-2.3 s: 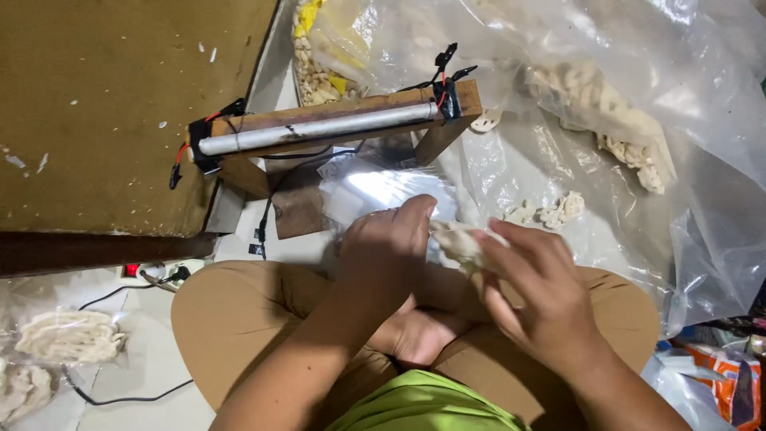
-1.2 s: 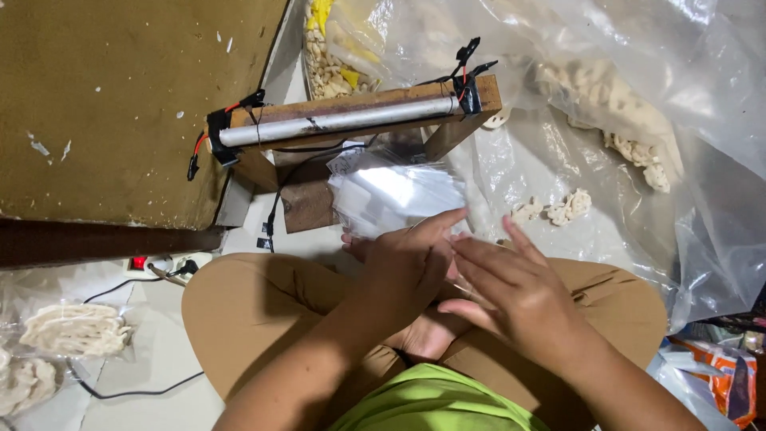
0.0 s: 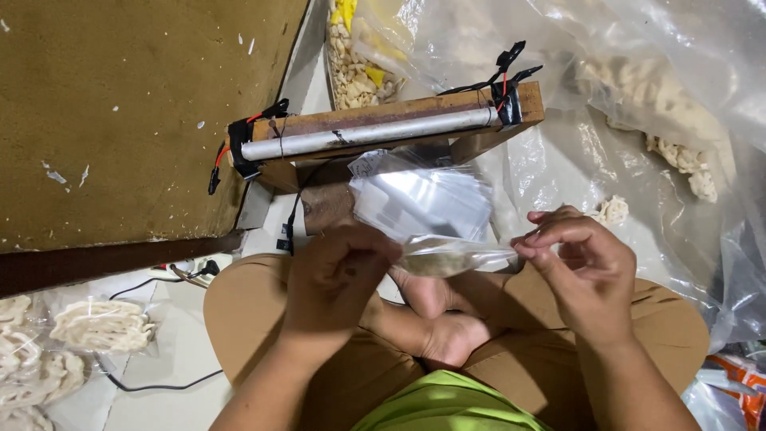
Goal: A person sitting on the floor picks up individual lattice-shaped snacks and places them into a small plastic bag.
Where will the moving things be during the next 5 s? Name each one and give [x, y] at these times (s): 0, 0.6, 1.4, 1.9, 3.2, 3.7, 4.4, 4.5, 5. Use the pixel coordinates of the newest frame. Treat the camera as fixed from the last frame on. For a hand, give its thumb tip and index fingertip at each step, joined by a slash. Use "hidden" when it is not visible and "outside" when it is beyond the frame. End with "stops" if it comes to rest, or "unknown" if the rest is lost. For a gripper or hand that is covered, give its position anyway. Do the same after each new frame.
small clear plastic bag: [449, 256] [428, 210] [419, 205] [409, 213] hidden hidden hidden hidden hidden
white lattice snacks: [434, 261] [420, 211] [416, 212] [405, 217] hidden hidden hidden hidden hidden
small clear plastic bag: hidden hidden hidden hidden [435, 254] [470, 294] [420, 246] [419, 247] [441, 250]
left hand: [385, 264]/[393, 258] [395, 213]/[389, 208] [361, 152]/[365, 153] [375, 187]/[368, 186] [460, 353]/[467, 297] [462, 284]/[451, 285] [394, 260]/[401, 213] [393, 267]/[401, 217] [409, 259]/[430, 218]
right hand: [522, 256]/[536, 247] [481, 169]/[483, 173] [465, 129]/[471, 135] [548, 162]/[520, 161] [454, 263]/[450, 235] [500, 295]/[504, 301] [497, 131]/[494, 110] [502, 134]/[500, 122] [574, 152]/[575, 152]

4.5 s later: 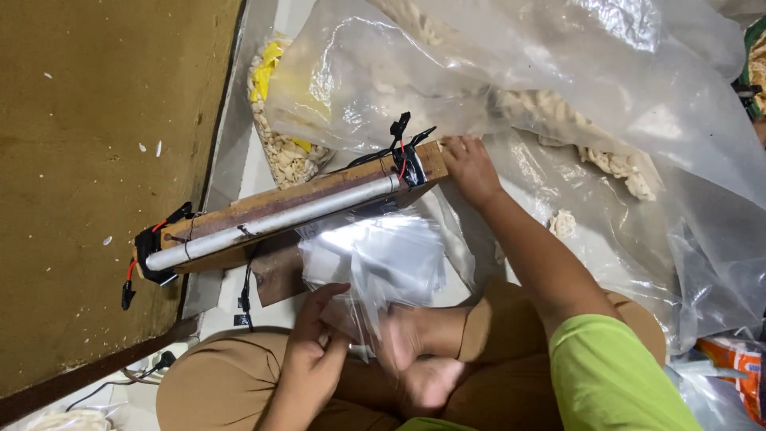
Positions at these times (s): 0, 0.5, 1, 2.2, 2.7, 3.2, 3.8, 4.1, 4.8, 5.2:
small clear plastic bag: [369, 314] [384, 320] [408, 310] [411, 291] [382, 304] [390, 331] [385, 321] [362, 313] [354, 283] [348, 290]
white lattice snacks: hidden [503, 150] [471, 164] [433, 309] [374, 293] [385, 332] [384, 325] [359, 304] [353, 284] [343, 295]
left hand: [346, 340]/[344, 288] [355, 335]/[366, 290] [385, 324]/[398, 306] [424, 310]/[430, 283] [412, 368]/[452, 336] [342, 333]/[336, 349] [336, 335]/[338, 325] [314, 316]/[317, 309] [286, 243]/[295, 239] [276, 274]/[284, 267]
right hand: [447, 164]/[443, 152] [516, 173]/[517, 173] [484, 185]/[486, 184] [469, 333]/[459, 322] [437, 334]/[431, 328] [467, 317]/[449, 320] [455, 287]/[438, 284] [405, 290]/[409, 287] [381, 207]/[390, 207] [428, 227]/[422, 234]

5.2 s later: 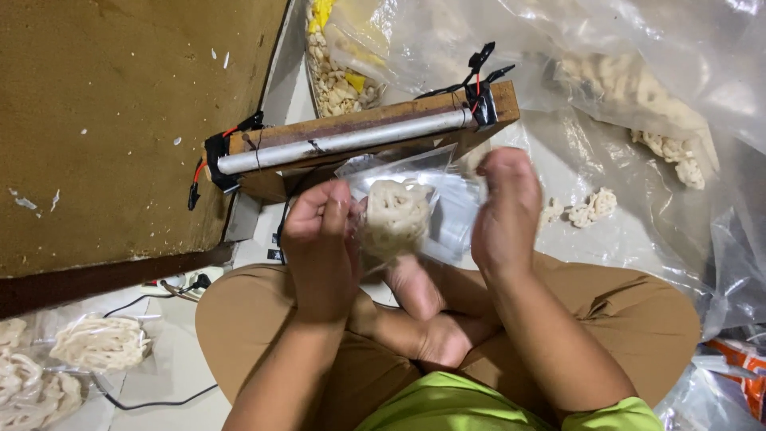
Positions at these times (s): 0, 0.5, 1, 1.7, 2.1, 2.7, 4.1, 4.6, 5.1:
small clear plastic bag: [401, 213] [314, 325] hidden hidden hidden hidden hidden hidden hidden
white lattice snacks: [396, 217] [321, 325] hidden hidden hidden hidden hidden hidden hidden
small clear plastic bag: hidden hidden hidden [447, 291] [425, 266] [408, 236] [424, 217] [441, 278] [431, 269]
white lattice snacks: hidden hidden hidden hidden hidden [498, 112] [453, 227] [444, 280] [430, 265]
left hand: [337, 185]/[342, 183] [233, 313]/[222, 303] [337, 289]/[352, 273] [426, 277]/[420, 278] [409, 257]/[402, 252] [396, 257]/[398, 234] [437, 235]/[439, 185] [428, 282]/[465, 286] [394, 300]/[406, 263]
right hand: [489, 160]/[483, 166] [430, 257]/[424, 245] [440, 279]/[436, 247] [514, 265]/[525, 254] [503, 170]/[496, 160] [491, 129]/[488, 117] [473, 246]/[471, 242] [462, 278]/[461, 278] [487, 280]/[472, 268]

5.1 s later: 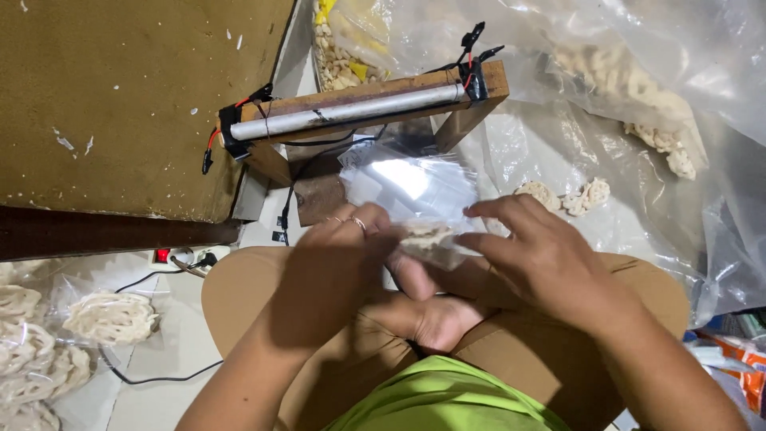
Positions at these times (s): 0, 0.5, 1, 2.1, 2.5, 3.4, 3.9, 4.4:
small clear plastic bag: [429, 242] [432, 237] [399, 207] [405, 187] [353, 229] hidden hidden hidden
white lattice snacks: [427, 238] [427, 241] [397, 200] [403, 191] [356, 228] hidden hidden hidden
small clear plastic bag: hidden hidden hidden hidden hidden [448, 263] [469, 273] [429, 261]
left hand: [392, 270]/[405, 232] [370, 250]/[374, 239] [354, 212]/[359, 206] [348, 144]/[353, 145] [329, 303]/[277, 225] [436, 275]/[445, 243] [473, 275]/[470, 272] [416, 237]/[417, 211]
right hand: [482, 255]/[467, 243] [503, 237]/[517, 225] [446, 204]/[451, 202] [447, 119]/[452, 123] [421, 220]/[421, 188] [485, 286]/[463, 263] [468, 280]/[478, 273] [543, 143]/[543, 125]

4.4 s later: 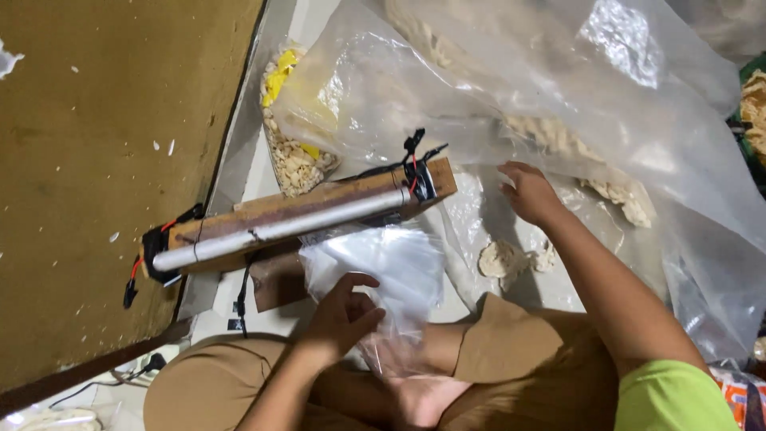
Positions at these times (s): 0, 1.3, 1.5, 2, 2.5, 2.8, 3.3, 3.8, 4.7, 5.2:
small clear plastic bag: [395, 341] [402, 326] [395, 320] [407, 311] [467, 361] [403, 337] [426, 326] [433, 337] [383, 351] [420, 348]
white lattice snacks: hidden hidden hidden hidden hidden hidden [505, 190] [498, 356] [360, 343] [422, 338]
bunch of lattice snacks: [586, 168] [546, 138] [535, 168] [537, 211] [531, 250] stops
left hand: [379, 317]/[378, 286] [370, 296]/[378, 264] [368, 293]/[378, 264] [365, 292]/[377, 269] [465, 341]/[459, 342] [392, 308]/[397, 313] [405, 309]/[415, 295] [417, 308]/[430, 305] [396, 347]/[413, 323] [359, 390]/[366, 346]
right hand: [504, 188]/[501, 169] [540, 120]/[559, 100] [526, 163]/[523, 131] [533, 198]/[538, 185] [473, 364]/[466, 351] [480, 237]/[488, 184] [515, 212]/[510, 166] [494, 357]/[518, 368] [414, 377]/[423, 344] [467, 337]/[458, 335]

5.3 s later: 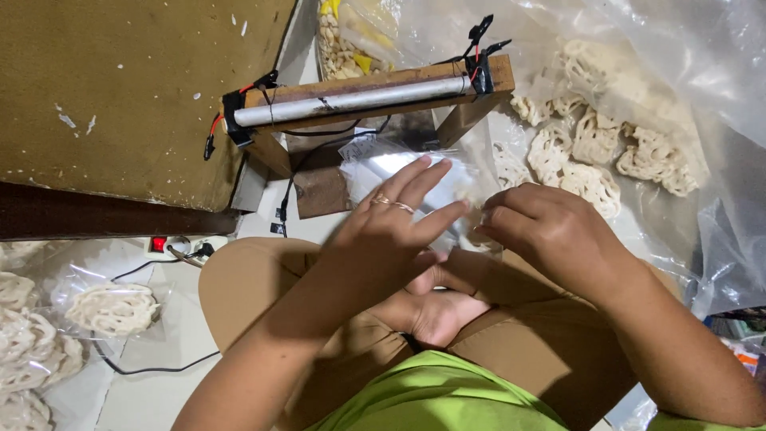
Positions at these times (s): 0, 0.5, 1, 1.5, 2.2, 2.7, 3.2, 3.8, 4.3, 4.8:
small clear plastic bag: [467, 215] [449, 222] [409, 206] [407, 185] [408, 181] [354, 260] hidden hidden hidden hidden
white lattice snacks: [476, 218] [444, 219] [403, 202] [404, 188] [404, 187] [345, 262] hidden hidden hidden hidden
small clear plastic bag: hidden hidden hidden hidden hidden hidden [431, 252] [444, 250] [454, 262] [442, 232]
left hand: [433, 253]/[460, 203] [413, 210]/[424, 199] [366, 201]/[373, 187] [352, 140]/[358, 139] [352, 136]/[356, 137] [282, 273]/[283, 249] [433, 285]/[436, 278] [429, 276]/[436, 243] [466, 262]/[458, 233] [417, 232]/[431, 212]
right hand: [489, 231]/[495, 222] [493, 210]/[493, 202] [464, 200]/[454, 192] [451, 114]/[456, 120] [453, 116]/[458, 121] [459, 258]/[458, 265] [446, 268]/[446, 263] [468, 270]/[453, 259] [478, 265]/[468, 249] [549, 203]/[562, 158]

